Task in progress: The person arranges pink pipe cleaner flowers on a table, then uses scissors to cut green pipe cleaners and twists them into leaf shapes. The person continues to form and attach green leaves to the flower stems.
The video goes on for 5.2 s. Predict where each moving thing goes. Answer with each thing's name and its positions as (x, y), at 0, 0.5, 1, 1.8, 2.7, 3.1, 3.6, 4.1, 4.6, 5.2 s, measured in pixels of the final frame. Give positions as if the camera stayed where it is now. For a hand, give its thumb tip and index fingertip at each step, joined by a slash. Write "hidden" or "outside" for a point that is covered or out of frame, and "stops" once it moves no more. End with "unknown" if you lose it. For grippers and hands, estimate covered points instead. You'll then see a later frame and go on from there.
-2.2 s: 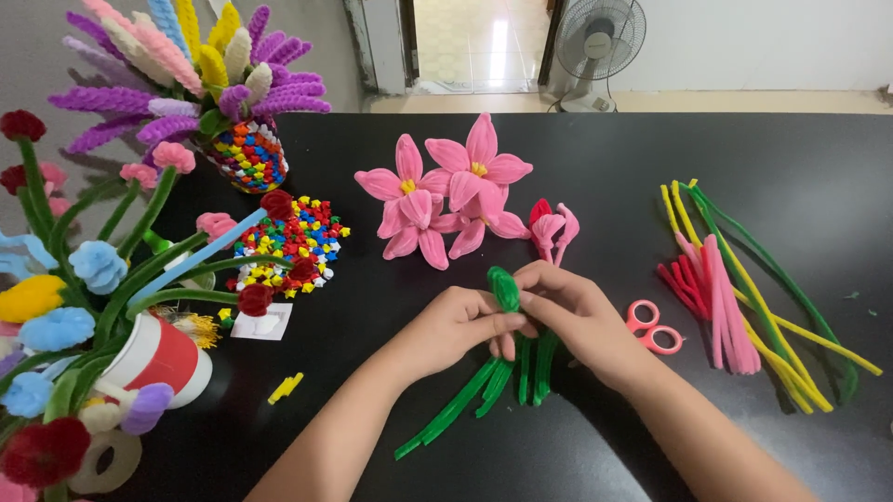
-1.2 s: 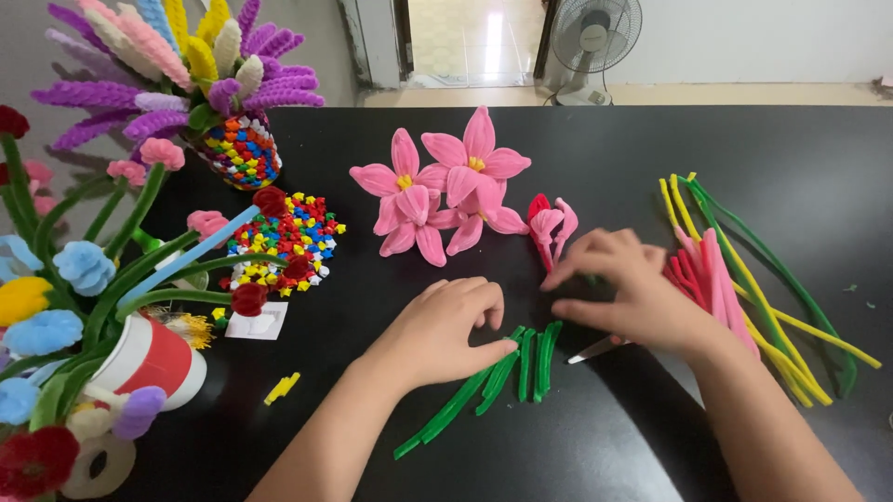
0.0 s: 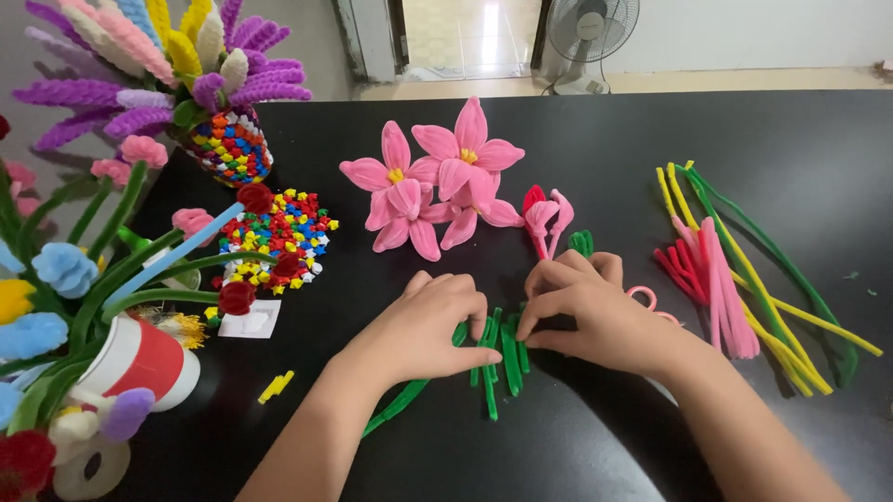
bunch of short green pipe cleaners: (513, 357) (500, 356) (504, 273) (502, 290) (502, 293) (500, 288) (500, 288) (479, 278) (503, 296) (479, 276)
long green pipe cleaner: (413, 390) (423, 364) stops
long green pipe cleaner: (400, 399) (410, 375) stops
short green pipe cleaner: (490, 386) (467, 363) stops
left hand: (489, 358)/(467, 344) (471, 342)/(462, 323) (509, 289)/(513, 261) (482, 260)/(481, 254) (482, 266)/(480, 254) (485, 264)/(482, 247) (493, 267)/(492, 246) (454, 233)/(462, 234) (500, 273)/(498, 261) (480, 250)/(483, 246)
right hand: (525, 346)/(534, 340) (515, 350)/(518, 340) (515, 294)/(510, 298) (504, 298)/(493, 306) (503, 302)/(502, 320) (506, 294)/(499, 291) (505, 293)/(500, 296) (486, 328)/(489, 343) (511, 285)/(508, 288) (495, 305)/(493, 304)

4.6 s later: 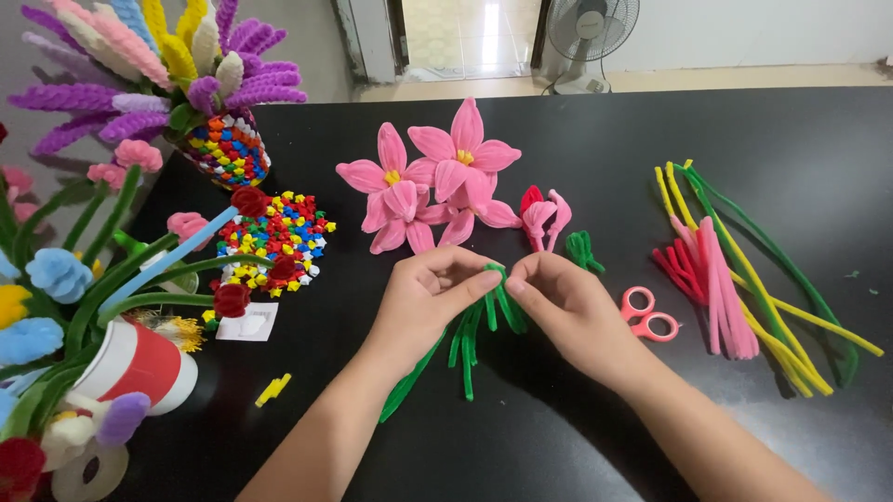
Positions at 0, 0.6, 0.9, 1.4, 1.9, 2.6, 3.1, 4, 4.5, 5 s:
bunch of short green pipe cleaners: (502, 296) (479, 276) (476, 279) (479, 279) (486, 288) (482, 283) (484, 296) (494, 297) (501, 285) (506, 283)
left hand: (500, 273)/(498, 261) (480, 250)/(483, 246) (474, 249)/(477, 249) (475, 251)/(479, 249) (489, 258)/(494, 257) (478, 253)/(482, 253) (484, 260)/(487, 264) (493, 279)/(498, 274) (494, 271)/(508, 270) (498, 274)/(517, 271)
right hand: (511, 285)/(508, 288) (495, 306)/(493, 304) (492, 310)/(488, 307) (485, 310)/(481, 328) (473, 330)/(467, 335) (482, 326)/(479, 324) (496, 312)/(485, 297) (490, 319)/(489, 305) (502, 298)/(506, 297) (502, 298)/(507, 309)

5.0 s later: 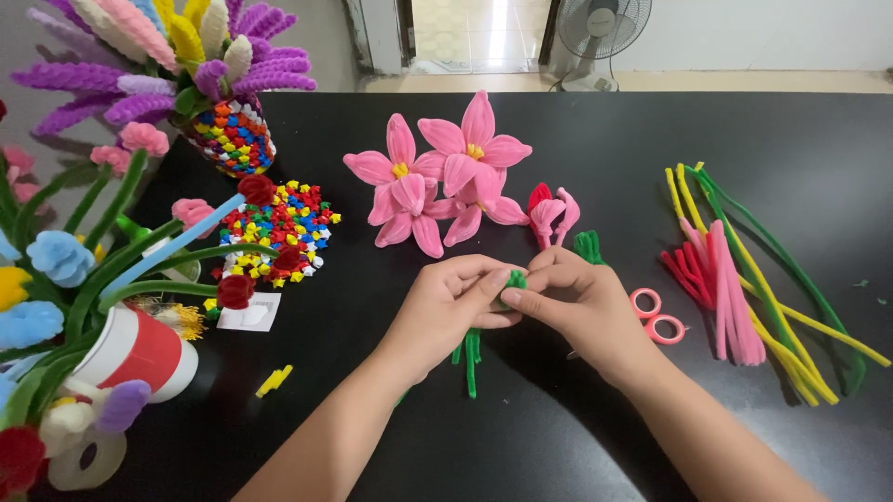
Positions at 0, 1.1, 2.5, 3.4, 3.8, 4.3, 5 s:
bunch of short green pipe cleaners: (513, 282) hidden (508, 293) (508, 282) (508, 279) (498, 289) (467, 253)
left hand: (506, 272)/(525, 270) (512, 280)/(517, 271) (519, 271)/(517, 273) (503, 258)/(506, 259) (501, 268)/(501, 273) (507, 302)/(499, 266) (473, 249)/(477, 236)
right hand: (509, 297)/(514, 308) (497, 303)/(503, 294) (485, 304)/(480, 327) (496, 301)/(514, 277) (519, 281)/(516, 266) (511, 296)/(507, 271) (454, 343)/(442, 327)

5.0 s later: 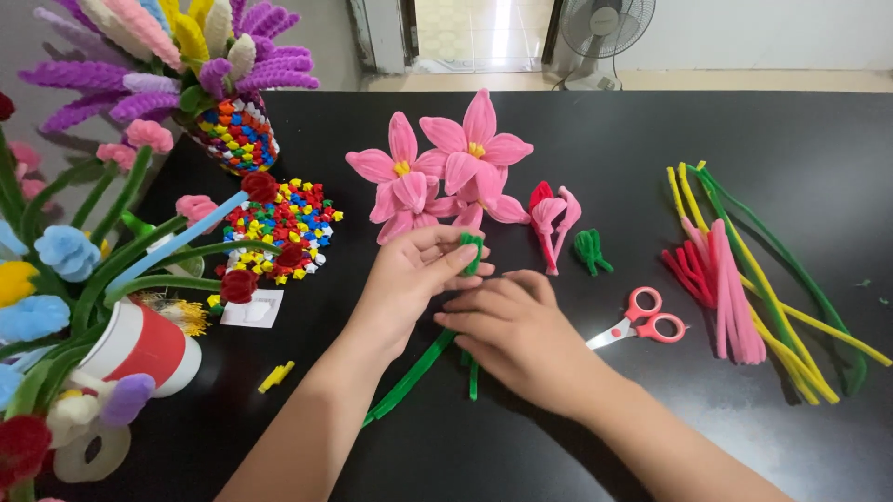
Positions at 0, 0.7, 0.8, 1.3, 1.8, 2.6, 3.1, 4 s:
bunch of short green pipe cleaners: (470, 252) (467, 253) (467, 254) (461, 250) (482, 272) (476, 285) (485, 287) (492, 275)
long green pipe cleaner: (421, 367) (421, 367) (423, 366) (449, 333) (557, 320) (566, 299) (575, 288) (550, 298)
long green pipe cleaner: (409, 376) (409, 376) (409, 376) (435, 371) (449, 374) stops
short green pipe cleaner: hidden hidden hidden hidden (477, 329) (477, 329) (477, 329) (488, 306)
left hand: (476, 248)/(481, 235) (470, 248)/(480, 228) (471, 249)/(480, 229) (464, 246)/(475, 226) (484, 258)/(486, 244) (487, 261)/(491, 251) (500, 264)/(495, 242) (499, 274)/(504, 276)
right hand: (456, 341)/(445, 326) (459, 342)/(444, 338) (465, 338)/(451, 336) (501, 322)/(452, 314) (500, 300)/(504, 285) (509, 284)/(504, 278) (523, 267)/(511, 283) (517, 277)/(511, 290)

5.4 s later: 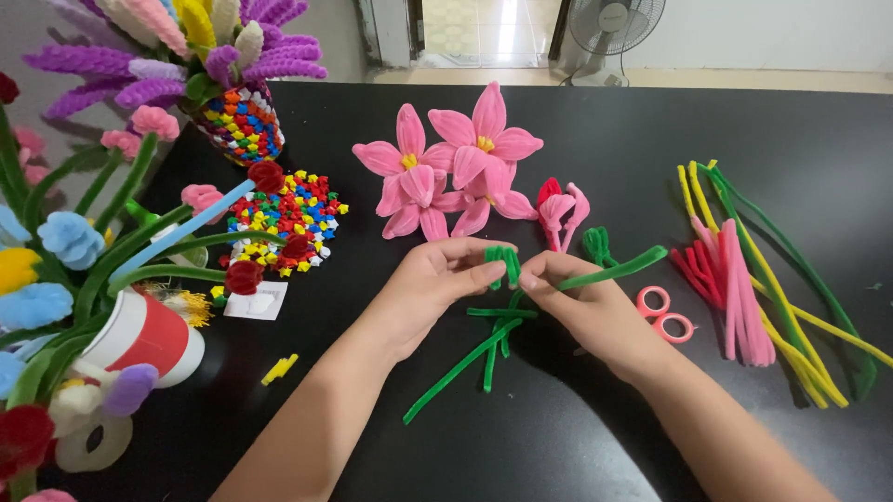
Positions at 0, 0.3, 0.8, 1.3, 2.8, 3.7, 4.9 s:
long green pipe cleaner: (587, 279) (587, 286) (588, 273) (590, 277) (541, 273) (532, 277) hidden
left hand: (506, 267)/(512, 250) (519, 281)/(524, 261) (518, 270)/(518, 258) (524, 280)/(520, 261) (500, 261)/(501, 243) (513, 281)/(518, 264) (516, 279)/(516, 258)
right hand: (524, 277)/(515, 290) (516, 282)/(512, 300) (511, 290)/(501, 283) (515, 286)/(511, 285) (542, 297)/(548, 267) (538, 283)/(528, 282) (528, 288)/(527, 279)

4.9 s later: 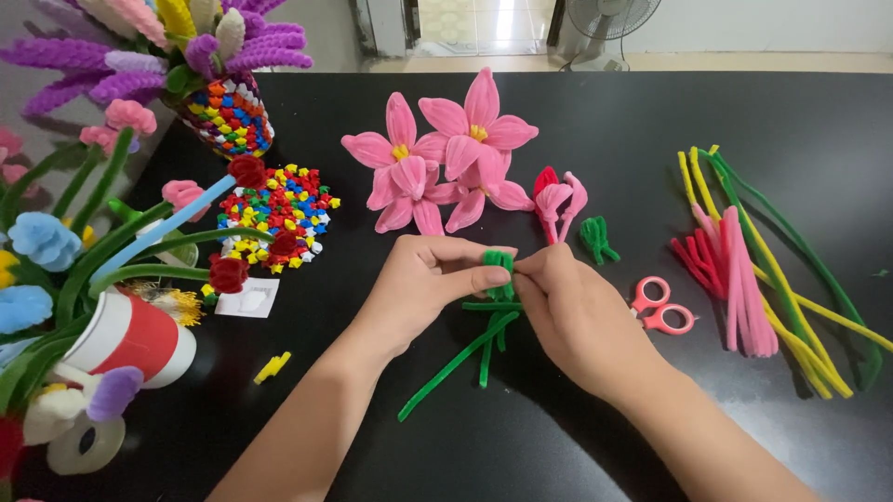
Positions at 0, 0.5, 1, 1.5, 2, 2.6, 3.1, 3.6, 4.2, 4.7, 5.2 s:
bunch of short green pipe cleaners: (498, 269) (501, 272) (513, 266) (503, 265) (503, 261) (512, 264) (514, 265) (514, 270) stops
long green pipe cleaner: hidden hidden hidden hidden (534, 263) hidden hidden hidden hidden (550, 274) (555, 272)
left hand: (510, 273)/(510, 251) (514, 285)/(503, 260) (506, 272)/(510, 239) (494, 271)/(496, 229) (496, 266)/(506, 232) (494, 270)/(505, 211) (493, 276)/(520, 215) (499, 281)/(514, 208) (511, 262)/(511, 247) (504, 265)/(505, 259) (509, 266)/(510, 246)
right hand: (522, 281)/(521, 273) (527, 281)/(519, 268) (538, 266)/(523, 245) (532, 271)/(516, 249) (533, 270)/(526, 262) (535, 271)/(534, 263) (534, 278)/(516, 251) (537, 270)/(513, 249) (536, 268)/(513, 247) (530, 278)/(513, 251) (537, 272)/(521, 253)

